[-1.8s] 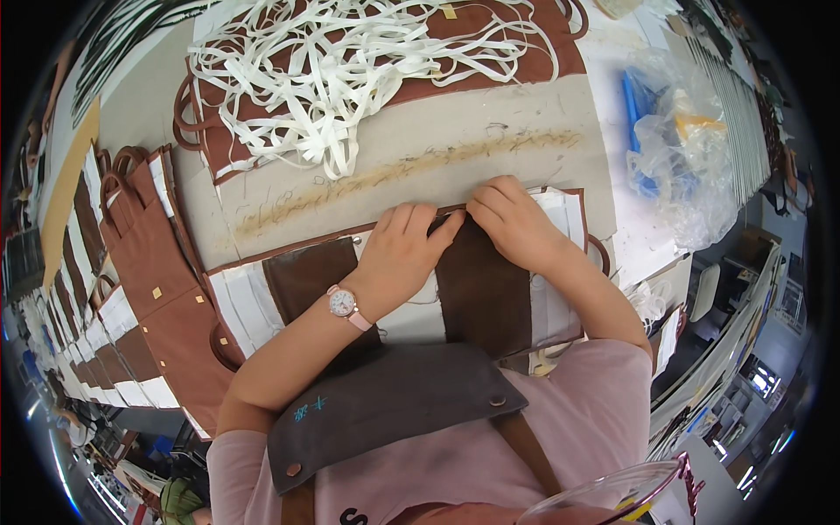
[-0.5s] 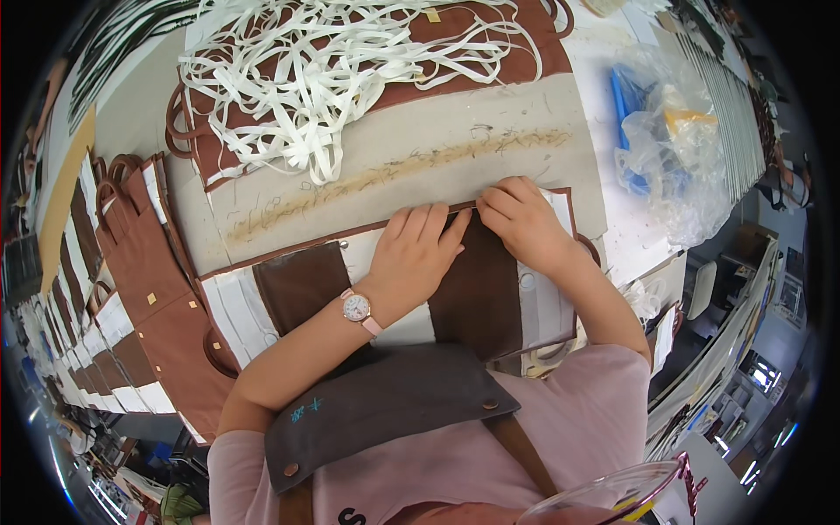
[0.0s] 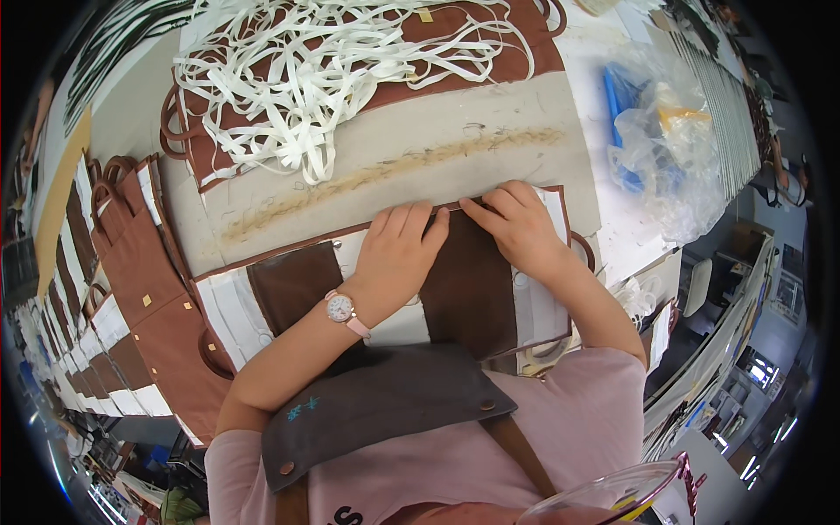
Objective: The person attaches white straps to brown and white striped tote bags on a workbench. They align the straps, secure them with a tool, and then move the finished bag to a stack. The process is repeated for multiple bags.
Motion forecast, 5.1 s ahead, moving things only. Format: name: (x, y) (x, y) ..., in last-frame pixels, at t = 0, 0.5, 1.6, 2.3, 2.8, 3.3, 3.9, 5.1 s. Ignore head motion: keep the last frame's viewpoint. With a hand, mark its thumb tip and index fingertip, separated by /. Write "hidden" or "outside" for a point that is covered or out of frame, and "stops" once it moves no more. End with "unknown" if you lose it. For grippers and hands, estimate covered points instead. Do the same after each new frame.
left hand: (432, 242)/(448, 211) (440, 251)/(451, 211) (468, 250)/(485, 208) (457, 245)/(474, 212) (471, 243)/(491, 207) (475, 237)/(501, 204) (461, 238)/(481, 210) (491, 245)/(513, 204)
right hand: (493, 223)/(469, 204) (501, 204)/(500, 193) (503, 210)/(495, 204) (501, 218)/(488, 209) (521, 200)/(516, 192) (506, 200)/(502, 192) (511, 216)/(506, 209) (527, 209)/(522, 196)

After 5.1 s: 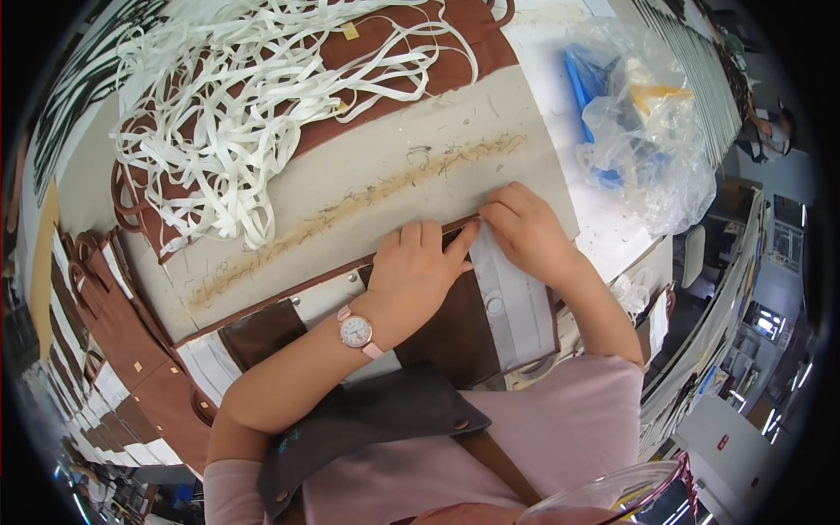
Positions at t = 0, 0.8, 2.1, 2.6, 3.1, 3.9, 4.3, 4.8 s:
brown tote bag panel with striped lining: (357, 325) (357, 323) (374, 344) (366, 351) (365, 346) (370, 341) stops
awl with a white handle: hidden hidden hidden (564, 287) hidden hidden (501, 224) (551, 240)
left hand: (459, 270)/(476, 225) (451, 262)/(463, 225) (456, 250)/(484, 215) stops
right hand: (494, 225)/(486, 214) (491, 237)/(478, 224) (591, 271)/(591, 267) (555, 299)/(565, 290) (551, 280)/(560, 246) (546, 262)/(553, 217) (507, 269)/(504, 226) (539, 267)/(546, 223)

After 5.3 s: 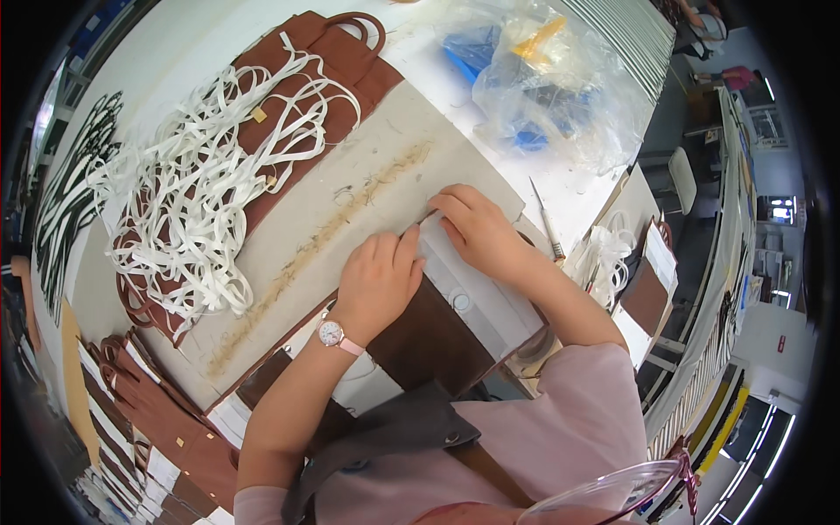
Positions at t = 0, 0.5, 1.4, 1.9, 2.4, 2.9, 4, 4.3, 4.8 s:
left hand: (418, 263)/(419, 225) (419, 268)/(422, 229) (419, 270)/(429, 233) (417, 270)/(428, 232) (416, 267)/(429, 234) (418, 267)/(425, 229) (406, 271)/(423, 235) (403, 266)/(416, 232) (401, 263)/(410, 230)
right hand: (448, 222)/(435, 206) (448, 220)/(436, 212) (459, 231)/(447, 219) (461, 224)/(447, 210) (461, 233)/(440, 216) (460, 234)/(440, 220) (460, 240)/(440, 219) (456, 239)/(439, 220) (451, 246)/(433, 230)

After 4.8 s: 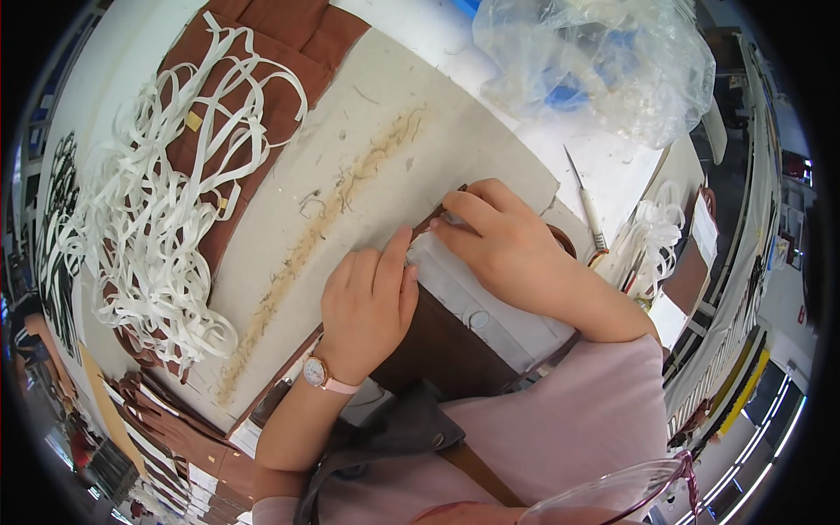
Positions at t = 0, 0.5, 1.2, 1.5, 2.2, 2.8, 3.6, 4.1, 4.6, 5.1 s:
hammer with a black handle: hidden hidden hidden (628, 337) (657, 308) (378, 354) (410, 342) (324, 395) (305, 394) (268, 442)
left hand: (403, 269)/(409, 229) (406, 266)/(408, 228) (407, 355)/(401, 315) (360, 396)/(343, 369) (364, 389)/(339, 364) (384, 376)/(353, 349) (363, 392)/(323, 368) (356, 400)/(303, 381) (353, 402)/(301, 382) (341, 419)/(297, 401)
right hand: (466, 243)/(440, 226) (456, 247)/(440, 228) (606, 240)/(598, 229) (639, 274)/(639, 278) (659, 288)/(660, 285) (354, 303)/(378, 286) (377, 308)/(416, 293) (297, 372)/(324, 342) (287, 370)/(319, 346) (250, 421)/(265, 405)

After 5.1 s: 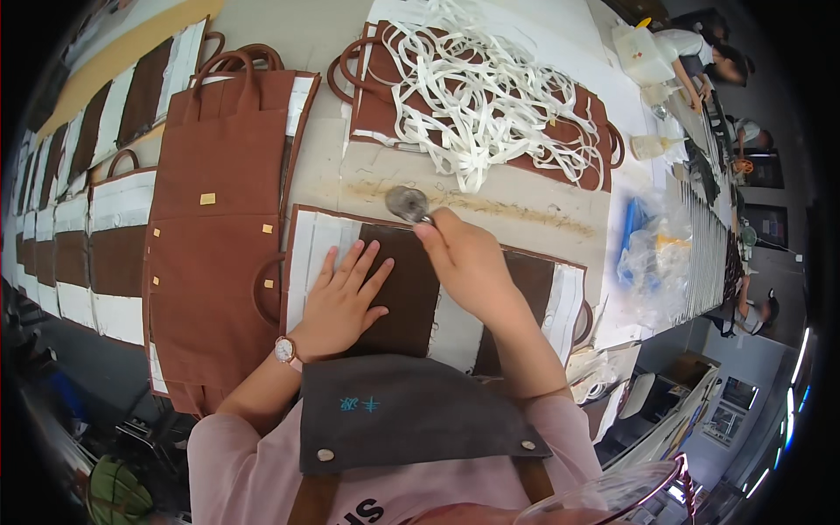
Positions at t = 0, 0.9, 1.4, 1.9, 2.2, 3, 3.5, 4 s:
brown tote bag panel with striped lining: (457, 307) (457, 307) (457, 307) (461, 311) (466, 328) (451, 298) (442, 280) (413, 255)
hammer with a black handle: (455, 252) (574, 276) (577, 302) (608, 323) (604, 322) (603, 342) stops
left hand: (382, 311)/(389, 262) (365, 307)/(375, 262) (352, 300)/(364, 258) (238, 275)/(234, 245) (240, 263)/(248, 243) unknown
right hand: (415, 228)/(429, 235) (557, 246)/(552, 262) (571, 277)/(570, 295) (603, 313)/(611, 311) (595, 314)/(601, 307) (618, 336)/(663, 282) (613, 292)/(596, 255) (568, 262)/(565, 252)

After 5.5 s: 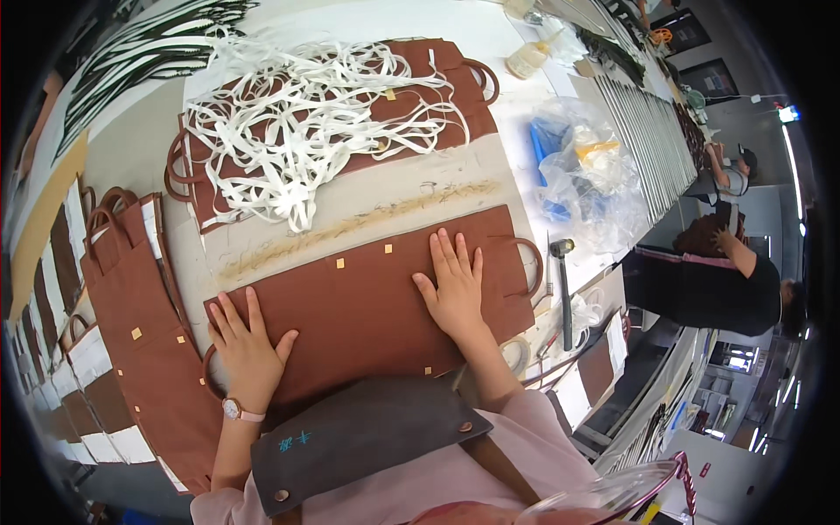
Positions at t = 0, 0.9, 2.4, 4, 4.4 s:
brown tote bag panel with striped lining: (374, 312) (376, 314) (167, 382) (166, 390) (166, 390)
brown and white striped tote bag panel: (89, 361) (89, 361) (89, 361) (97, 422) hidden
left hand: (289, 333)/(246, 289) (232, 387)/(223, 356) (226, 496)/(236, 492) (50, 401)/(52, 409) unknown
right hand: (415, 276)/(435, 236) (506, 235)/(524, 216) (138, 245)/(141, 208) (324, 354)/(311, 328) (311, 371)/(297, 345)

